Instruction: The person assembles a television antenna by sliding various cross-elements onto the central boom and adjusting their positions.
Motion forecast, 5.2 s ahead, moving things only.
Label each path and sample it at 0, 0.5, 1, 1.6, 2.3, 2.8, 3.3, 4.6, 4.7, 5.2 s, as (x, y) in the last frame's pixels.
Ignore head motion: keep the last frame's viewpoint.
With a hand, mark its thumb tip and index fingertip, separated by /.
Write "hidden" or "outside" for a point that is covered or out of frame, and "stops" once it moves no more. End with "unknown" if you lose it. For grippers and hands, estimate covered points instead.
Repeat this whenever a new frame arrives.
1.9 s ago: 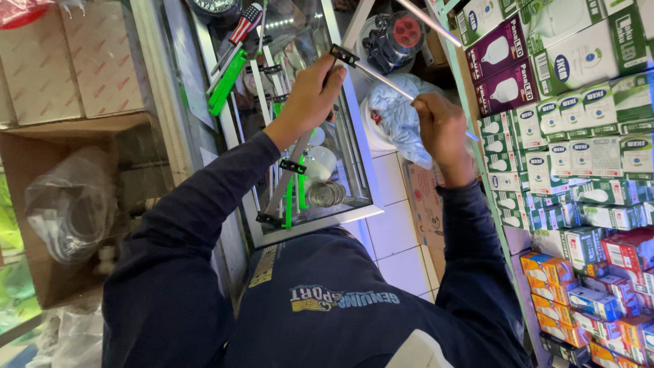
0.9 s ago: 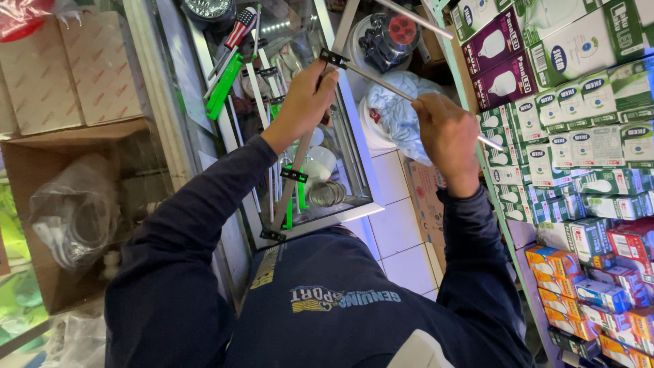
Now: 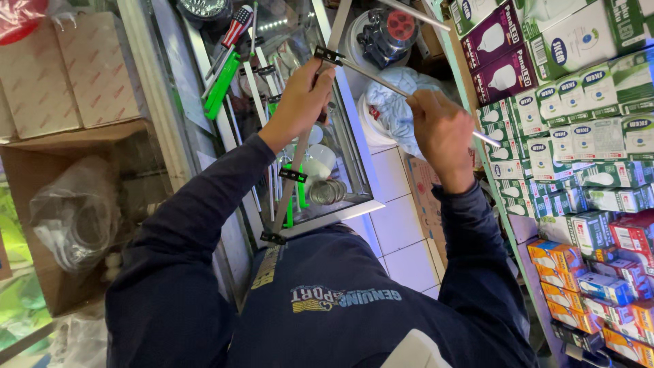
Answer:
TV antenna with aluminium boom and green box: (339, 24) (348, 28) (340, 32) (323, 35) (315, 37) (307, 29) (310, 25) (301, 24) (300, 25) (307, 27)
thin aluminium cross-element rod: (418, 102) (409, 111) (407, 121) (397, 126) (401, 102) (391, 96) (390, 100) (384, 96) (386, 99) (393, 97)
left hand: (333, 72)/(334, 77) (327, 88)/(332, 86) (322, 89)/(320, 91) (321, 72)/(313, 92) (311, 65)/(311, 88) (306, 60)/(303, 82) (305, 58)/(303, 82) (286, 46)/(305, 84) (285, 47)/(305, 83) (308, 80)/(303, 87)
right hand: (412, 99)/(416, 104) (410, 115)/(412, 107) (406, 123)/(406, 112) (390, 125)/(394, 122) (386, 104)/(393, 103) (380, 99)/(384, 99) (386, 104)/(393, 98) (386, 101)/(392, 104) (386, 101)/(393, 105) (394, 102)/(402, 98)

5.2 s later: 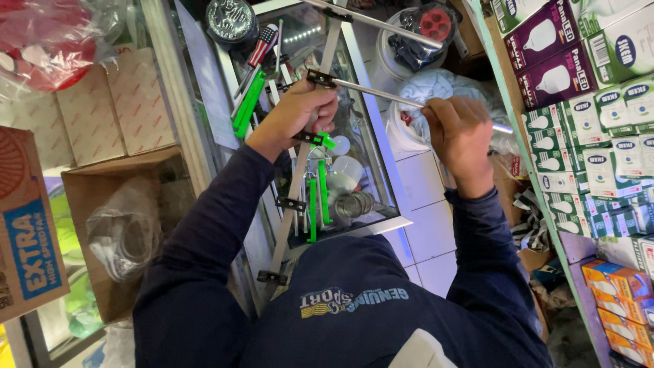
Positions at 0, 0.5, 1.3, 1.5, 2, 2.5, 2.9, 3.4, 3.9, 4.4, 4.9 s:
TV antenna with aluminium boom and green box: (332, 39) (326, 38) (325, 40) (329, 39) (328, 47) (320, 69) (315, 76) (325, 49) (329, 44) (342, 41) (325, 49)
thin aluminium cross-element rod: (421, 105) (413, 103) (404, 110) (395, 112) (401, 108) (395, 116) (390, 116) (382, 110) (385, 105) (382, 106) (396, 109)
left hand: (333, 90)/(329, 97) (329, 89)/(320, 98) (329, 92)/(318, 102) (329, 94)/(320, 97) (319, 71)/(327, 97) (315, 78)/(319, 99) (313, 87)/(320, 104) (318, 79)/(333, 84) (321, 75)/(339, 77) (325, 75)/(349, 81) (313, 74)/(335, 78)
right hand: (422, 110)/(430, 106) (414, 106)/(420, 105) (405, 112)/(409, 112) (396, 112)/(401, 112) (400, 108)/(404, 112) (392, 115)/(398, 117) (386, 115)/(391, 119) (382, 110)/(386, 114) (381, 105)/(382, 110) (375, 104)/(373, 109) (397, 109)/(403, 114)

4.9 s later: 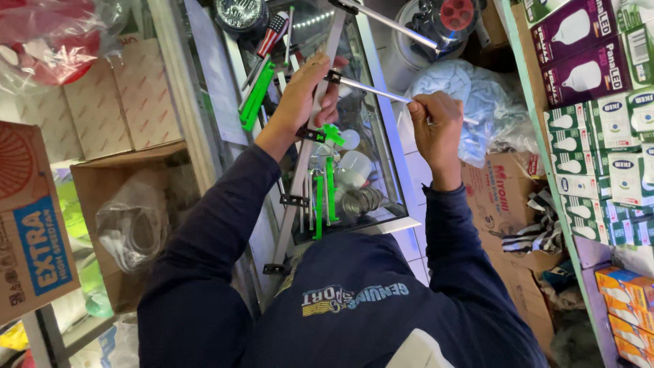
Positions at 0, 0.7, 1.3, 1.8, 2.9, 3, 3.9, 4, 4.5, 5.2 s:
TV antenna with aluminium boom and green box: (335, 33) (358, 34) (362, 24) (351, 25) (370, 18) (372, 23) (369, 32) (363, 25) (360, 5) outside
thin aluminium cross-element rod: (408, 100) (414, 112) (435, 120) (436, 123) (427, 108) (426, 111) (400, 89) (426, 103) (366, 158) (380, 153)
left hand: (321, 60)/(344, 65) (336, 57)/(366, 70) (351, 60)/(370, 66) (347, 61)/(364, 62) (343, 57)/(375, 70) (347, 58)/(377, 74) (349, 61)/(371, 79) (347, 57)/(364, 74) (361, 55)/(374, 57) (388, 111)/(391, 73)
right hand: (409, 101)/(414, 105) (412, 111)/(414, 113) (434, 123)/(439, 124) (431, 128)/(442, 128) (423, 109)/(432, 114) (421, 109)/(430, 117) (404, 96)/(392, 100) (402, 110)/(390, 114) (351, 165)/(355, 142) (383, 152)/(397, 135)

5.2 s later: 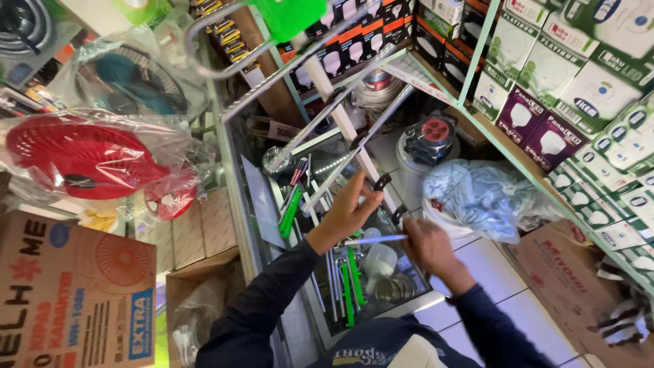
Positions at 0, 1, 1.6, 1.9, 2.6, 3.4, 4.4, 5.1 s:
TV antenna with aluminium boom and green box: (347, 133) (296, 178) (306, 175) (341, 144) (335, 145) (313, 216) (301, 225) (300, 223)
thin aluminium cross-element rod: (399, 237) (411, 133) (390, 123) (429, 105) (460, 133) (387, 200) (373, 233) (380, 228)
left hand: (377, 196)/(374, 176) (301, 166)/(306, 156) (326, 177)/(323, 160) (386, 206)/(384, 210) (413, 178)/(410, 146) (346, 211)/(337, 210) (326, 207)/(315, 209) (322, 202)/(313, 206)
right hand: (401, 236)/(406, 220) (379, 147)/(359, 142) (378, 112)/(359, 124) (421, 91)/(401, 103) (445, 127)/(426, 136) (381, 202)/(378, 202) (379, 243)/(372, 225) (382, 236)/(373, 219)

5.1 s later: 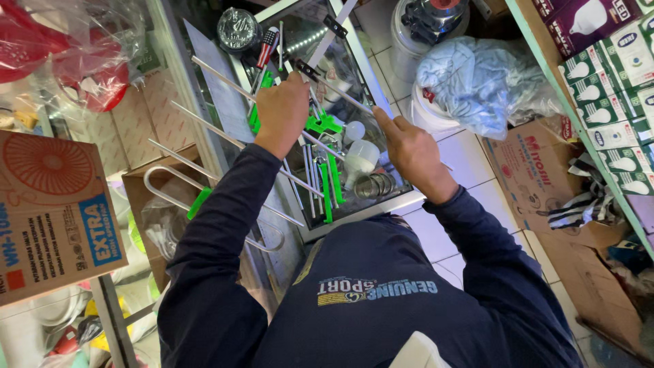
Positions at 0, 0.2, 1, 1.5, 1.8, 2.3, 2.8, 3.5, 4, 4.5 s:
right hand: (385, 133)/(376, 111) (377, 126)/(372, 110) (372, 127)/(370, 115) (377, 122)/(373, 110) (371, 120)/(367, 109) (375, 118)/(372, 111) (369, 116)/(371, 111) (369, 125)/(364, 104) (374, 131)/(363, 101) (371, 134)/(357, 103)

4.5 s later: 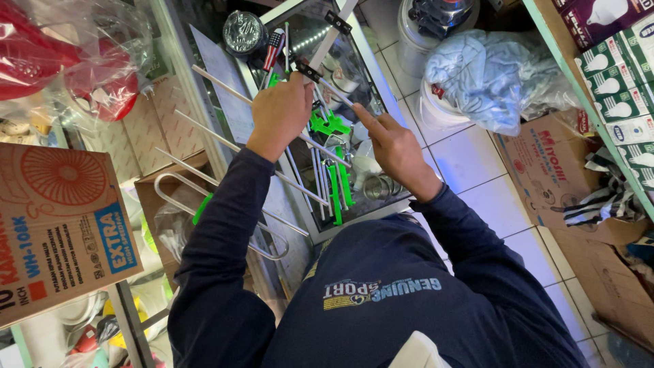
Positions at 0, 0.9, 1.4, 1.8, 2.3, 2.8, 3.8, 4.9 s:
TV antenna with aluminium boom and green box: (280, 114) (285, 114) (286, 117) (289, 117) (294, 117) (290, 116) (283, 114) (280, 113)
left hand: (311, 85)/(297, 89) (318, 88)/(303, 92) (321, 91)/(306, 94) (324, 93)/(308, 95) (327, 95)/(312, 96) (325, 93)/(310, 93) (316, 86)/(301, 91) (311, 85)/(298, 90)
right hand: (373, 134)/(356, 104) (364, 116)/(361, 105) (362, 114)/(358, 110) (358, 114)/(351, 112) (375, 123)/(368, 107) (378, 138)/(371, 117) (369, 126)/(362, 113) (380, 133)/(377, 125)

